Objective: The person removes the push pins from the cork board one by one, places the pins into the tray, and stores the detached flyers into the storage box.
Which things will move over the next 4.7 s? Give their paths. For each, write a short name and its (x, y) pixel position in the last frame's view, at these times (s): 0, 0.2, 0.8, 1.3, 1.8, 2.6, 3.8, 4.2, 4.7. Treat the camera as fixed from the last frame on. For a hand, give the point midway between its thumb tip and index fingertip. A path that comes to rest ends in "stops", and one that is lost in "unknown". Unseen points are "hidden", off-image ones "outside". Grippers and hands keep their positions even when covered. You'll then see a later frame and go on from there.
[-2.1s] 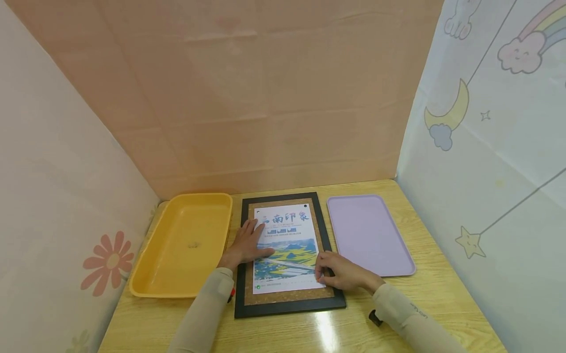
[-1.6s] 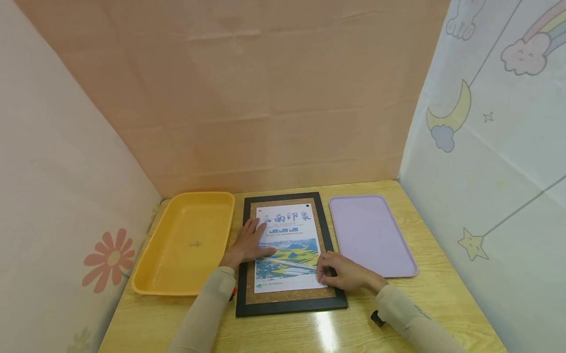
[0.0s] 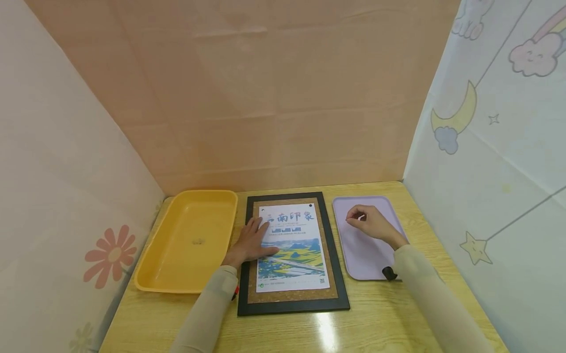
orange push pin: (347, 220) (346, 216) (346, 210) stops
right hand: (353, 223) (352, 219) (352, 211) (350, 211) (350, 211) (351, 211) (350, 209) (347, 205) (331, 204)

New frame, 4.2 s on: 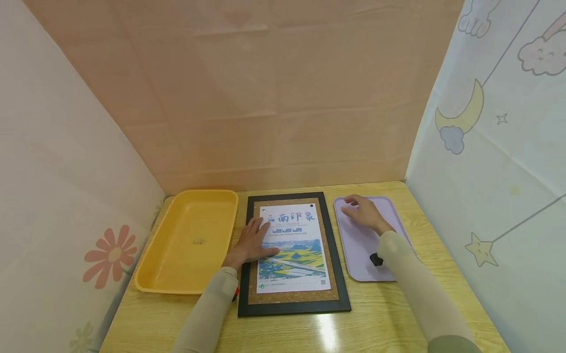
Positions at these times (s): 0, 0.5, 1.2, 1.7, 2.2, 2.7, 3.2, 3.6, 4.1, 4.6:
right hand: (349, 206) (333, 205) (319, 205) stops

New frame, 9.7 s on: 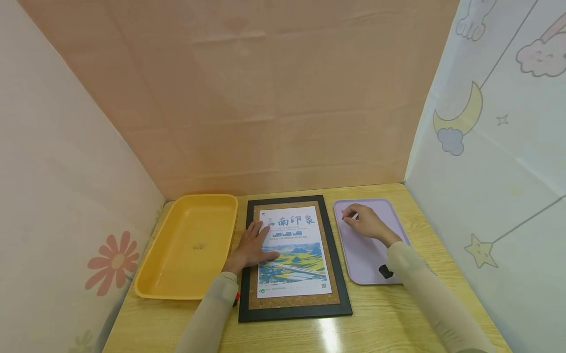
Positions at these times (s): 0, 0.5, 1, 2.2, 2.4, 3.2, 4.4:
right hand: (350, 221) (359, 217) (359, 214) stops

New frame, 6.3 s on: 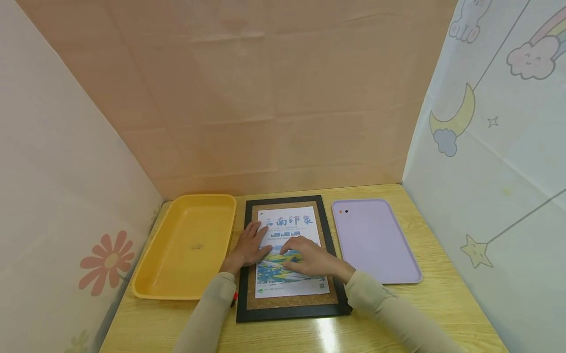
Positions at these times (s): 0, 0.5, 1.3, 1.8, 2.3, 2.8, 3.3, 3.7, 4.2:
right hand: (285, 263) (270, 281) (262, 295) stops

